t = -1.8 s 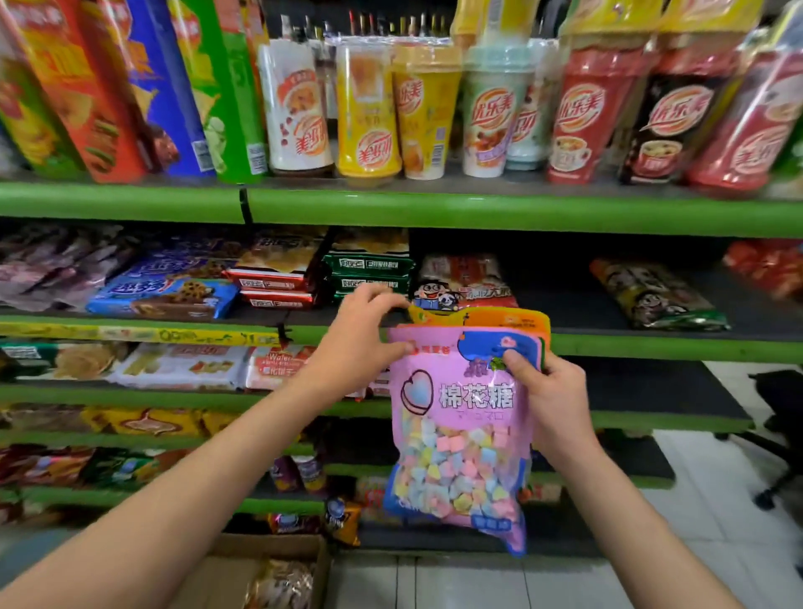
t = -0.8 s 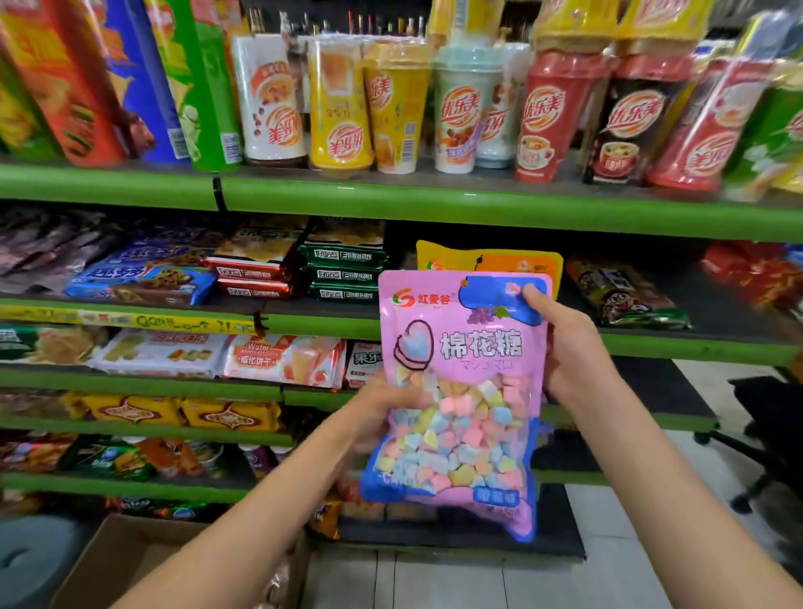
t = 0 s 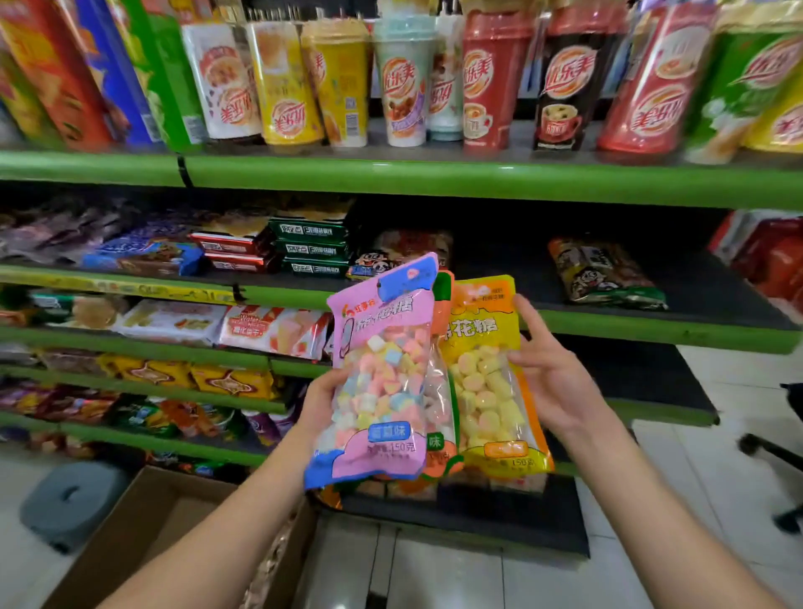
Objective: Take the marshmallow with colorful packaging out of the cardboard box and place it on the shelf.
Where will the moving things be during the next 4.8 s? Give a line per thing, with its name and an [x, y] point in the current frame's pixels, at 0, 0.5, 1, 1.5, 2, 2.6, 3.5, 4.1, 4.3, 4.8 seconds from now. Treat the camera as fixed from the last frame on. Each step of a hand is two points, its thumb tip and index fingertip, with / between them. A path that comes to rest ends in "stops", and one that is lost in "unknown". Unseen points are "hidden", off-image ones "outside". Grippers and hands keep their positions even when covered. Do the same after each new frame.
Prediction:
pink marshmallow bag: [379, 374] [392, 363] [353, 397] [351, 404] [360, 404] [352, 398] [362, 393] [360, 391] [359, 392] [353, 389]
yellow marshmallow bag: [492, 377] [492, 386] [481, 427] [480, 428] [487, 425] [488, 419] [493, 428] [497, 425] [497, 424] [532, 409]
orange marshmallow bag: [438, 396] [457, 383] hidden hidden hidden hidden hidden hidden hidden hidden
left hand: [368, 382]/[383, 382] [375, 365]/[392, 363] [337, 402]/[357, 393] [333, 416]/[351, 402] [343, 412]/[359, 401] [328, 403]/[352, 393] [345, 403]/[360, 390] [334, 396]/[358, 385] [334, 396]/[358, 385] [327, 392]/[351, 379]
right hand: [501, 356]/[502, 299] [467, 410]/[457, 389] [483, 455]/[474, 433] [485, 454]/[475, 433] [493, 449]/[481, 428] [496, 437]/[486, 422] [507, 444]/[492, 427] [512, 449]/[496, 425] [512, 452]/[496, 426] [553, 431]/[535, 407]

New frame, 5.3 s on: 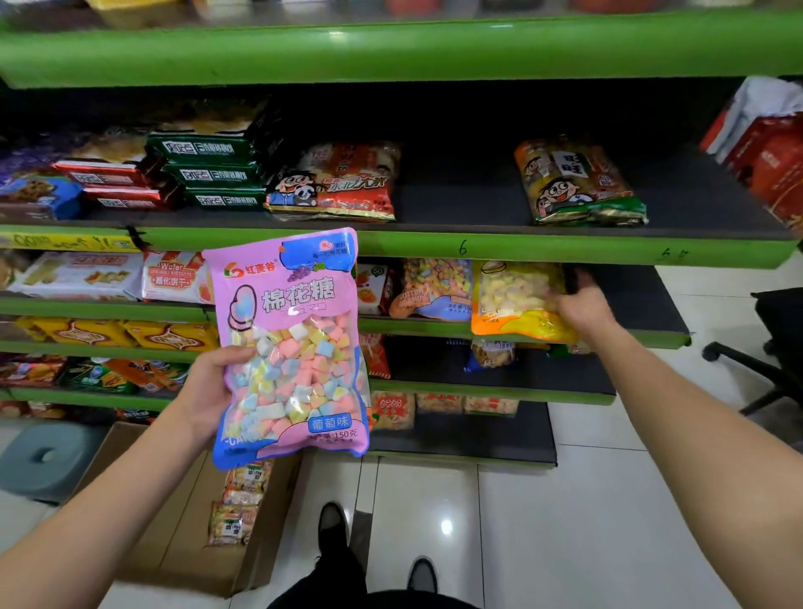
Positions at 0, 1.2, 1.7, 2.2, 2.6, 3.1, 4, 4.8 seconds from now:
pink marshmallow bag: [289, 349] [303, 361] [314, 379] [399, 414] [552, 400] [687, 401] [656, 394] [651, 394]
orange marshmallow bag: hidden hidden hidden [325, 376] [430, 403] [499, 407] [488, 399] [488, 396]
left hand: [257, 355]/[290, 339] [273, 366]/[300, 352] [305, 381]/[329, 369] [368, 404]/[384, 384] [455, 411]/[442, 382] [519, 420]/[479, 381] [450, 360]/[481, 376] [445, 362]/[480, 374]
right hand: [540, 291]/[567, 273] [517, 331]/[499, 293] [408, 355]/[405, 372] [466, 399]/[447, 400] [594, 393]/[568, 394] [714, 394]/[678, 385] [688, 387]/[649, 384] [683, 384]/[645, 379]

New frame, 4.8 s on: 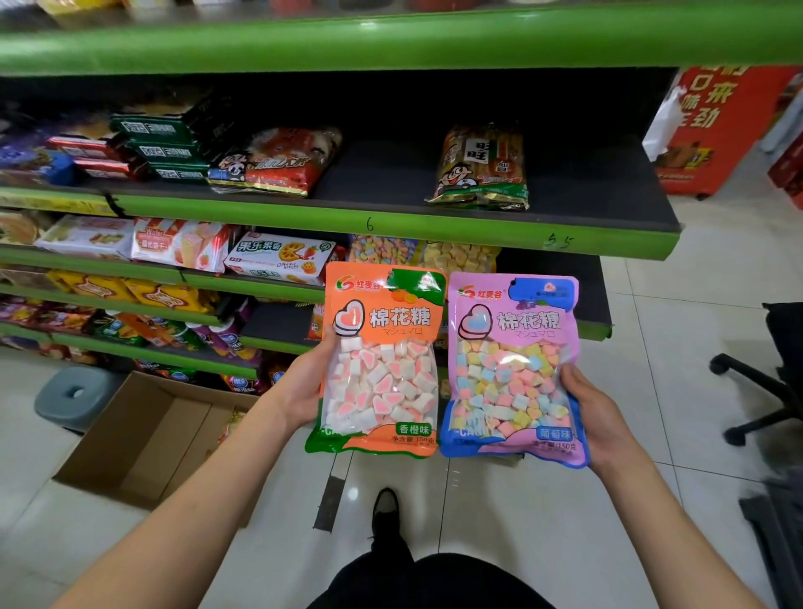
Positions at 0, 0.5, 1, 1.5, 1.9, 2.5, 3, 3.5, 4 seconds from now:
pink marshmallow bag: [513, 368] [508, 367] [504, 365] [543, 320] [530, 284] [531, 282] stops
orange marshmallow bag: [379, 359] [376, 363] [372, 362] [370, 365] [374, 352] [385, 344] [385, 342] [385, 340] [394, 337]
left hand: [337, 324]/[378, 341] [334, 326]/[374, 342] [332, 325]/[372, 341] [333, 329]/[372, 345] [344, 316]/[380, 337] [354, 308]/[385, 330] [352, 308]/[387, 327] [355, 311]/[384, 326] [368, 392]/[370, 368]
right hand: [557, 365]/[534, 359] [552, 367]/[529, 362] [546, 362]/[522, 359] [586, 321]/[570, 319] [551, 281]/[567, 268] [544, 305]/[523, 282] [513, 315]/[515, 293] [410, 378]/[410, 364] [418, 377]/[421, 356]

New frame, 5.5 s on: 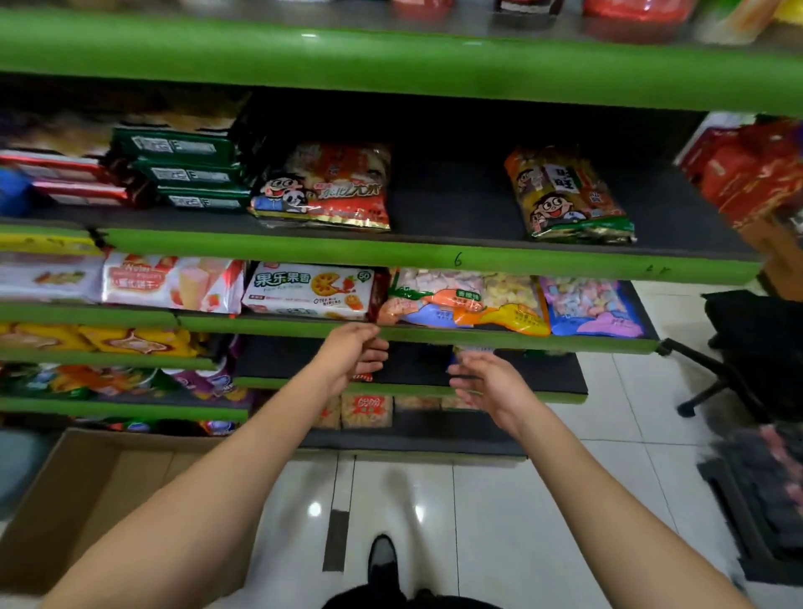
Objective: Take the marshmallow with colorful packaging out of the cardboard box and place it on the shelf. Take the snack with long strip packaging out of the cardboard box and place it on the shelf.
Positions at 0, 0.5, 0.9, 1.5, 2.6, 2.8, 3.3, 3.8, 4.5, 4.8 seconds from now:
red round rice cracker pack: hidden hidden hidden [118, 512] [218, 482] [230, 479] [209, 480] [99, 492] [197, 440] [350, 429]
green-orange long rice cracker pack: [202, 527] [202, 527] [202, 527] [202, 527] [180, 515] [207, 503] [193, 510] [51, 532] [113, 458] [254, 432]
green-orange long rice cracker pack: [219, 478] [219, 478] [219, 478] [219, 478] [220, 483] [221, 484] [202, 495] [76, 509] [154, 453] [302, 439]
left hand: [373, 331]/[381, 332] [153, 530]/[165, 525] outside [108, 554]/[110, 553] [182, 518]/[189, 516] [196, 501]/[201, 517] [180, 512]/[201, 504] [40, 531]/[65, 527] [100, 442]/[114, 448] [243, 413]/[263, 416]
right hand: [465, 361]/[457, 357] [325, 451]/[318, 451] [179, 519]/[177, 523] [172, 499]/[167, 502] [219, 480]/[227, 474] [208, 472]/[222, 468] [186, 491]/[205, 486] [61, 510]/[102, 491] [147, 452]/[213, 406] [316, 431]/[324, 400]

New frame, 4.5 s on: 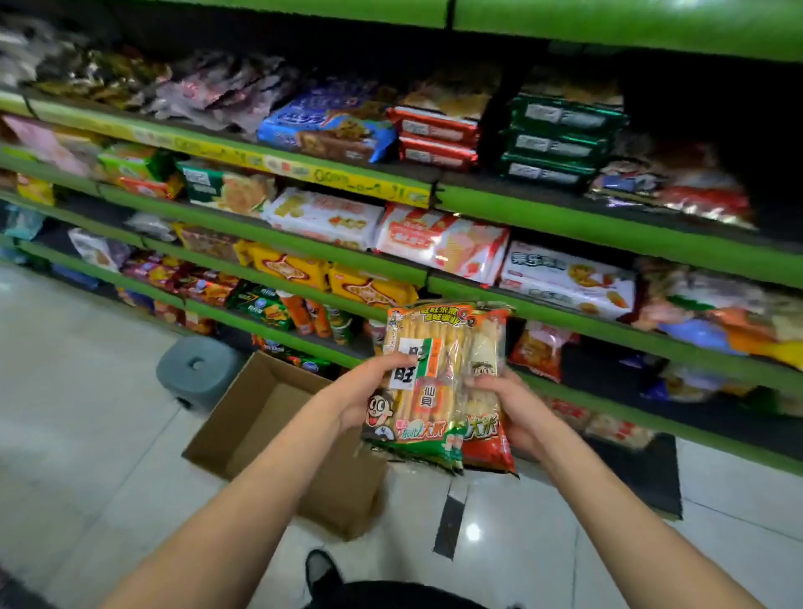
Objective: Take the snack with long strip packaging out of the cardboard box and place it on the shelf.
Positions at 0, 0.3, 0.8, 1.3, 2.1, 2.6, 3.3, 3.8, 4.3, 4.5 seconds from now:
red round rice cracker pack: [484, 389] [693, 425] outside [756, 335] [706, 312] [718, 308] [782, 282] [767, 293] [762, 298] [760, 301]
green-orange long rice cracker pack: [419, 383] [572, 390] [689, 353] [591, 305] [560, 291] [561, 297] [497, 262] [508, 260] [518, 270] [518, 273]
green-orange long rice cracker pack: [457, 389] [637, 414] [783, 386] [678, 317] [631, 301] [631, 309] [568, 257] [582, 274] [593, 286] [593, 289]
left hand: [417, 366]/[423, 375] [608, 376]/[597, 384] [768, 324]/[725, 339] [644, 271]/[594, 274] [567, 266]/[581, 277] [574, 272]/[578, 286] [503, 243]/[524, 247] [520, 236]/[530, 245] [529, 250]/[546, 259] [528, 254]/[546, 263]
right hand: [457, 386]/[475, 362] [668, 416]/[645, 387] outside [737, 321]/[696, 309] [684, 324]/[711, 289] [691, 308]/[713, 281] outside outside outside outside

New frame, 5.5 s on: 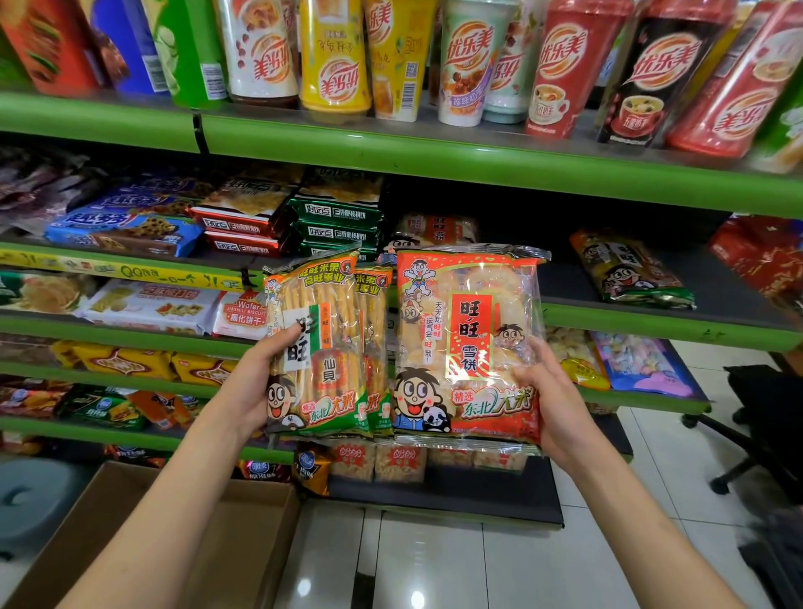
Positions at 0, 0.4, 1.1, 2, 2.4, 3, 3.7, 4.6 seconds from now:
red round rice cracker pack: [467, 345] [469, 344] [516, 333] [515, 248] [531, 253] [533, 254] [544, 255] [544, 255]
green-orange long rice cracker pack: [315, 345] [317, 343] [338, 341] [389, 321] [398, 318] [410, 312] [442, 305] [525, 322]
green-orange long rice cracker pack: [374, 350] [376, 348] [393, 347] [441, 324] [452, 322] [467, 321] [502, 312] [672, 335]
left hand: [304, 330]/[325, 332] [306, 327]/[326, 327] [333, 322]/[346, 324] [388, 301]/[384, 302] [396, 299]/[403, 302] [406, 293]/[417, 299] [444, 286]/[443, 294] [517, 327]/[500, 296]
right hand: [507, 373]/[510, 335] [509, 372]/[511, 333] [557, 354]/[556, 324] [505, 249]/[498, 231] [518, 262]/[514, 249] [514, 260]/[513, 245] [494, 315]/[480, 303] [691, 387]/[662, 353]

